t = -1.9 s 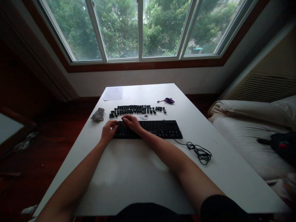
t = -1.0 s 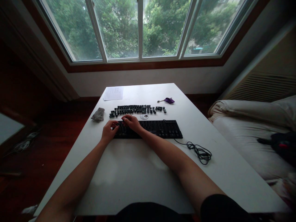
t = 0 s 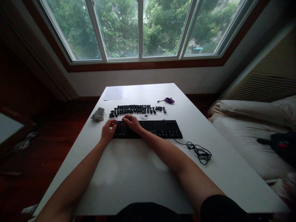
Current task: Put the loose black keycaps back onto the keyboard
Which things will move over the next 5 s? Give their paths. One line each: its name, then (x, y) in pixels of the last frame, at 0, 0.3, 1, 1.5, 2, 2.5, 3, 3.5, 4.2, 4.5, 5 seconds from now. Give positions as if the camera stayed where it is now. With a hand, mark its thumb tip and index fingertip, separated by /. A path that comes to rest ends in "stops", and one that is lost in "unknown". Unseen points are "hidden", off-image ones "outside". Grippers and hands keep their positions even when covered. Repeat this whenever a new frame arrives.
black keycap: hidden hidden hidden hidden hidden hidden hidden hidden (118, 125) (114, 119) (119, 115)
left hand: (116, 125)/(116, 121) (117, 125)/(117, 122) (117, 126)/(118, 122) (118, 126)/(118, 122) (118, 126)/(117, 122) (116, 126)/(119, 123) (116, 126)/(118, 121) (116, 125)/(117, 121) (118, 125)/(119, 122) (114, 120)/(114, 117) (120, 117)/(120, 115)

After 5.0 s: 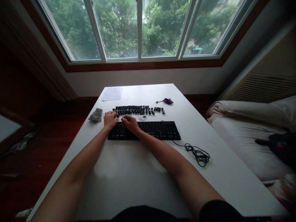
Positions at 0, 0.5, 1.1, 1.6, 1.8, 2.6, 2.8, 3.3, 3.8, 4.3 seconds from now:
wire keycap puller: (123, 122) (123, 121) (124, 117) (124, 117) (124, 116) (128, 125) (127, 125) (126, 126) (129, 127) (129, 126)
left hand: (118, 117)/(118, 115) (118, 118)/(118, 115) (117, 122)/(118, 120) (122, 130)/(123, 127) (122, 131)/(124, 128) (126, 135)/(126, 130) (126, 138)/(126, 130) (127, 137)/(126, 129) (126, 135)/(127, 131) (126, 131)/(126, 129)
right hand: (123, 119)/(122, 121) (123, 119)/(122, 121) (124, 117)/(123, 116) (125, 115)/(125, 117) (123, 113)/(123, 115) (127, 125)/(128, 126) (127, 126)/(127, 127) (126, 127)/(127, 129) (129, 126)/(130, 127) (129, 124)/(131, 125)

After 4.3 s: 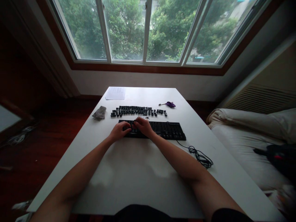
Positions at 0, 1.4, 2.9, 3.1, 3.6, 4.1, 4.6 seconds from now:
black keycap: (131, 128) (123, 116) hidden hidden hidden hidden hidden
left hand: (131, 129)/(131, 127) (125, 118)/(125, 117) (130, 129)/(133, 129) (130, 130)/(134, 128) (132, 128)/(134, 122) (133, 128)/(136, 124) (136, 129)/(138, 127)
right hand: (135, 123)/(136, 124) (137, 120)/(138, 122) (135, 128)/(135, 127) (137, 129)/(137, 128) (138, 123)/(140, 122) (138, 121)/(140, 120) (138, 120)/(140, 121)

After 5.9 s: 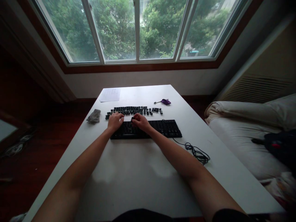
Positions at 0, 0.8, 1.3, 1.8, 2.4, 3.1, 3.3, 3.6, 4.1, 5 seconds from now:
left hand: (123, 118)/(124, 118) (125, 128)/(126, 125) (129, 129)/(131, 126) (128, 128)/(130, 124) (129, 130)/(133, 127) stops
right hand: (132, 121)/(134, 119) (132, 130)/(133, 128) (132, 123)/(135, 121) stops

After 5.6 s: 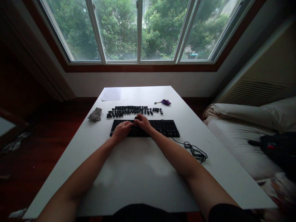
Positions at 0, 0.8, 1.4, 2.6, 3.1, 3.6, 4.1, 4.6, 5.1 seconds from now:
black keycap: (133, 125) (123, 117) (125, 113) hidden hidden hidden hidden hidden hidden
black keycap: hidden hidden hidden hidden hidden hidden (132, 125) (134, 125) (126, 120)
left hand: (131, 128)/(134, 126) (123, 117)/(123, 116) (125, 115)/(125, 114) (131, 129)/(133, 125) (130, 129)/(132, 125) (131, 127)/(132, 123) (131, 127)/(133, 122) (133, 129)/(136, 127) (128, 121)/(128, 118)
right hand: (135, 121)/(137, 120) (134, 120)/(136, 120) (134, 120)/(136, 120) (133, 121)/(134, 121) (138, 128)/(138, 126) (137, 120)/(139, 119) (136, 118)/(139, 117) (135, 120)/(137, 119) (136, 120)/(137, 119)

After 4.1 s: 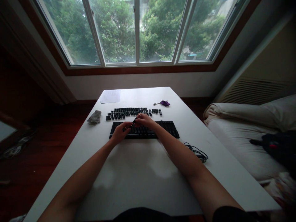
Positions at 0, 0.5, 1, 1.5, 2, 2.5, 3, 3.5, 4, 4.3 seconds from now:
black keycap: (131, 127) (132, 127) (125, 122) (128, 115) (127, 115) hidden hidden hidden hidden hidden
left hand: (130, 129)/(132, 124) (132, 131)/(135, 129) (126, 123)/(127, 121) (128, 117)/(128, 116) (127, 117)/(128, 115) (132, 126)/(133, 125) (133, 129)/(134, 126) stops
right hand: (135, 120)/(138, 119) (134, 122)/(136, 121) (134, 122)/(136, 121) (135, 121)/(136, 121) (135, 122)/(136, 121) (137, 119)/(138, 119) (136, 127)/(137, 126) (141, 130)/(141, 128) (137, 124)/(139, 123) (135, 124)/(137, 122)

